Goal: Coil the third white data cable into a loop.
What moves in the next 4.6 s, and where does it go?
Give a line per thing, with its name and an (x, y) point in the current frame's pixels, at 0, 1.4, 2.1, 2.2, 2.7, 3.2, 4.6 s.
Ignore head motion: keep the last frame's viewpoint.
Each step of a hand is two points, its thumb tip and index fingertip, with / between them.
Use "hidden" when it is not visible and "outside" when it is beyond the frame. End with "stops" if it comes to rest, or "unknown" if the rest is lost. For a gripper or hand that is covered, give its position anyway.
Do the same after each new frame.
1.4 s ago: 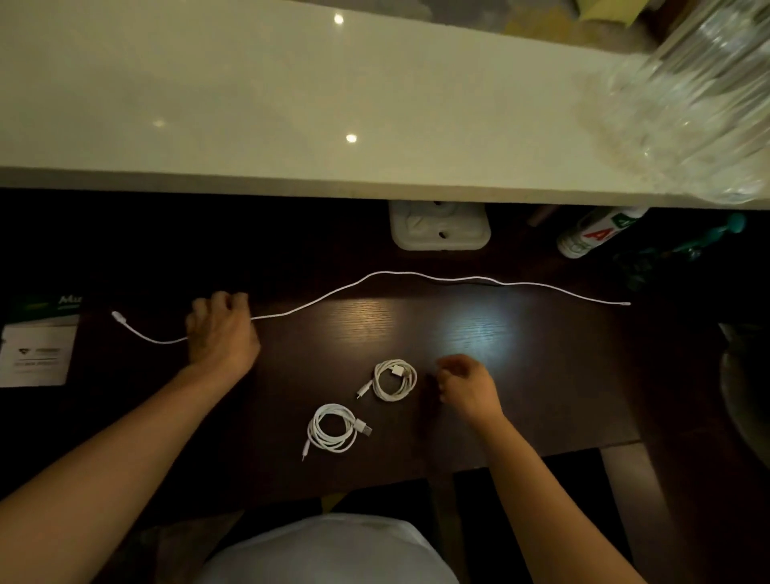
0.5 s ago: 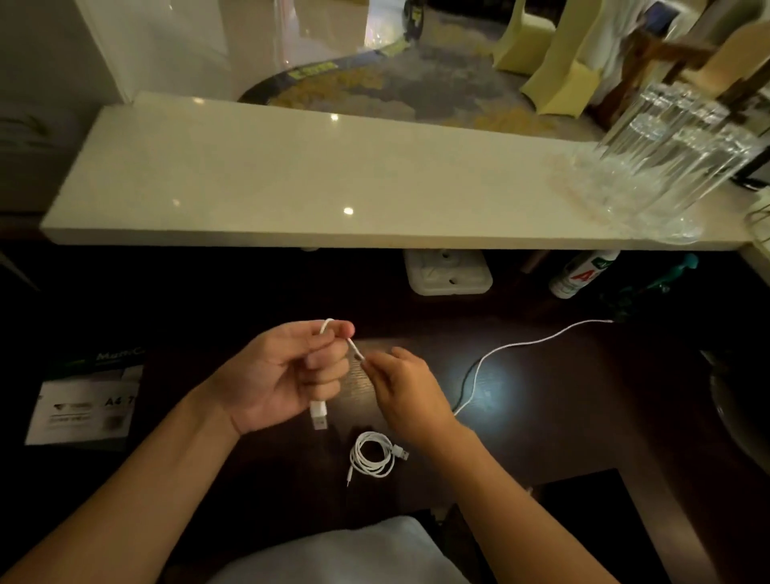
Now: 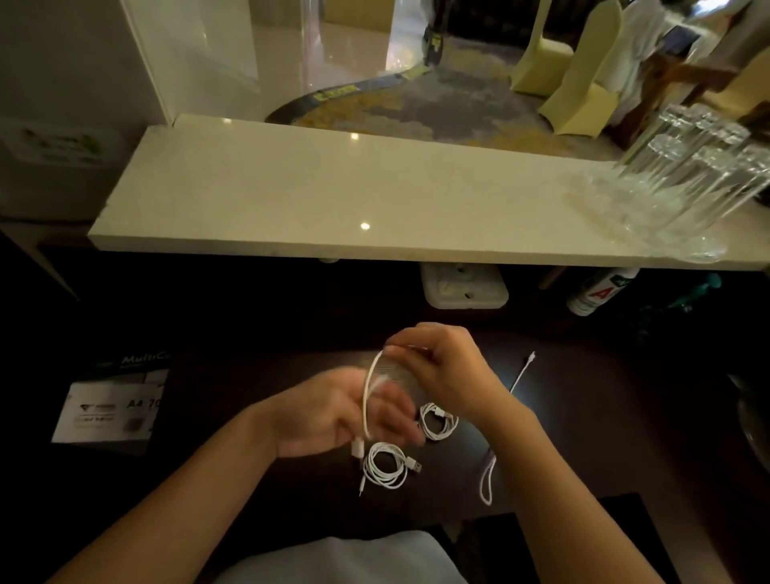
white data cable: (371, 383) (372, 383) (359, 375) (373, 408) (362, 380) (363, 373) (369, 390)
left hand: (375, 437)/(415, 422) (320, 298)/(431, 360) (316, 301)/(401, 351) (350, 323)/(427, 396) (324, 304)/(343, 368) (378, 331)/(355, 400) (385, 338)/(354, 402)
right hand: (385, 350)/(382, 353) (398, 377)/(416, 400) (388, 425)/(405, 441) (384, 386)/(404, 401) (374, 370)/(389, 413) (371, 368)/(358, 405) (374, 373)/(352, 390)

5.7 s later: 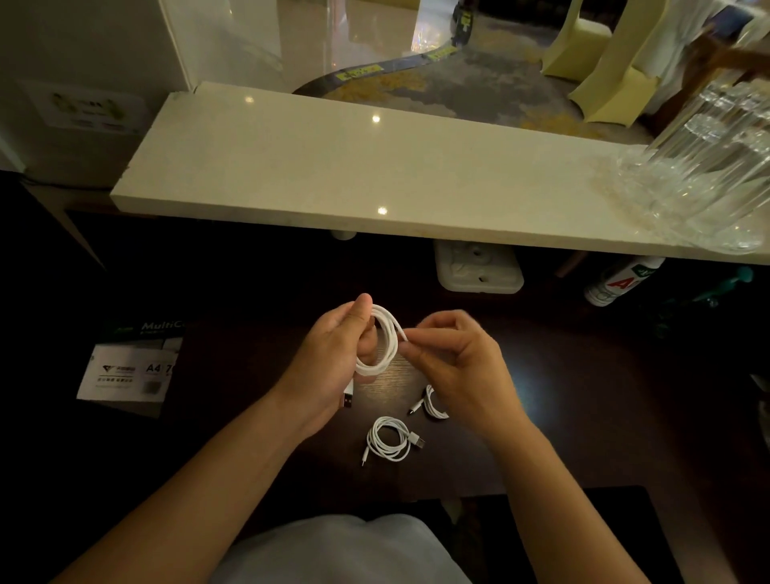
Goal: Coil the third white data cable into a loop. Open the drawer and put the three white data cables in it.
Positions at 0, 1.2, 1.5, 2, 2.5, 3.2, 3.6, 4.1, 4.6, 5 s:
white data cable: (377, 341) (374, 351) (373, 357) (369, 366) (371, 344) (373, 378) (390, 376) (435, 429) (483, 425) (489, 422)
left hand: (370, 295)/(371, 338) (368, 312)/(383, 342) (370, 321)/(367, 358) (365, 331)/(375, 362) (366, 314)/(377, 349) (381, 345)/(381, 376) (377, 363)/(375, 348) (429, 429)/(426, 411) (477, 428)/(473, 411) (473, 443)/(469, 423)
right hand: (399, 348)/(394, 334) (378, 358)/(393, 325) (373, 373)/(359, 360) (388, 365)/(376, 358) (397, 355)/(387, 358) (383, 379)/(373, 374) (393, 374)/(388, 382) (447, 423)/(435, 427) (494, 430)/(486, 423) (502, 427)/(491, 414)

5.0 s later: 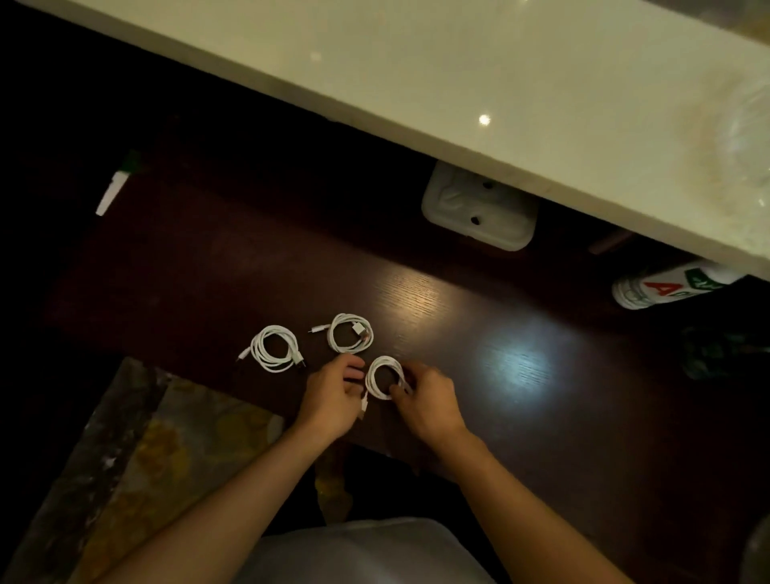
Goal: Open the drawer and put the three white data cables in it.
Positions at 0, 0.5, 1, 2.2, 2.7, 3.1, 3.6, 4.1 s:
dark wooden drawer: hidden hidden (287, 401) (289, 425) (268, 458) (271, 463) stops
left hand: (354, 390)/(363, 370) (280, 449)/(292, 456) (261, 431)/(288, 395) (235, 529)/(246, 519) outside (193, 567)/(203, 549) (215, 394)/(225, 393) (257, 337)/(250, 324)
right hand: (392, 388)/(394, 371) (404, 461)/(402, 461) (283, 448)/(305, 409) (257, 543)/(256, 523) outside (243, 569)/(253, 558) (260, 439)/(269, 435) (274, 358)/(290, 351)

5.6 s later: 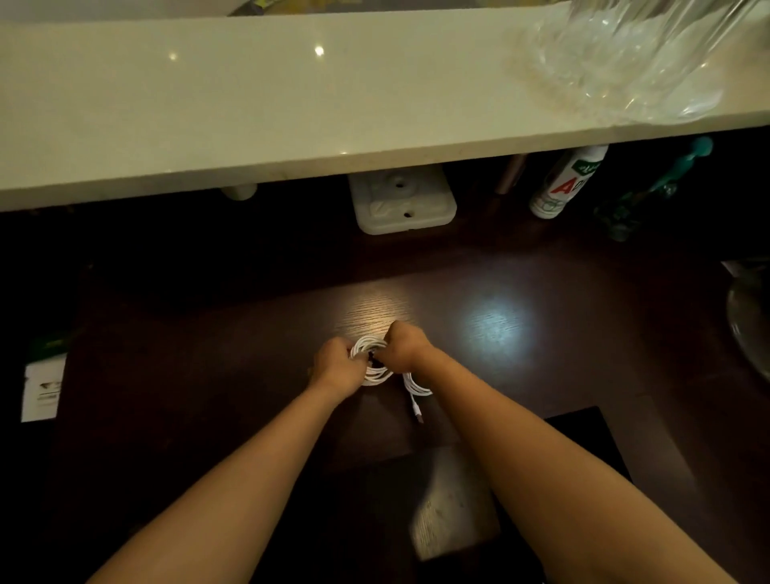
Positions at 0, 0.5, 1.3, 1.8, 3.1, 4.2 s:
white data cable: (417, 384) (417, 384) (429, 423) (412, 497) (391, 515) (375, 501)
white data cable: (371, 358) (426, 362) (426, 412) (409, 484) (388, 508) (373, 492)
white data cable: (373, 366) (428, 370) (428, 418) (411, 491) (390, 511) (374, 497)
left hand: (365, 351)/(360, 349) (424, 357)/(418, 358) (414, 409)/(410, 400) (400, 490)/(400, 494) (377, 512)/(379, 513) (365, 495)/(351, 496)
right hand: (374, 353)/(388, 344) (433, 357)/(440, 362) (426, 409)/(430, 397) (411, 491)/(395, 487) (383, 500)/(389, 497) (381, 494)/(384, 479)

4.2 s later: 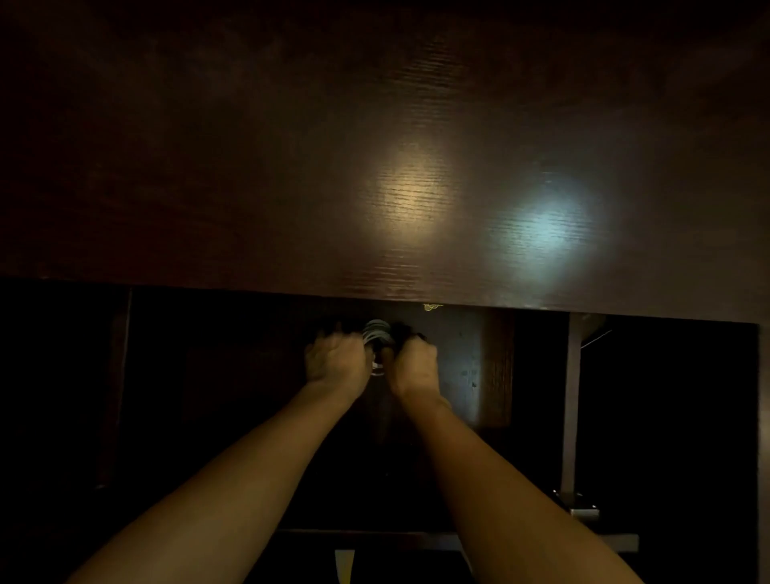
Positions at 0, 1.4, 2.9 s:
white data cable: (378, 353) (366, 424) hidden
white data cable: (378, 343) (365, 414) hidden
white data cable: (378, 348) (365, 419) hidden
dark wooden drawer: (349, 424) (329, 446) (355, 304)
left hand: (368, 343)/(350, 340) (328, 537)/(336, 495) (338, 326)/(344, 321)
right hand: (387, 347)/(394, 334) (359, 557)/(352, 508) (387, 334)/(380, 334)

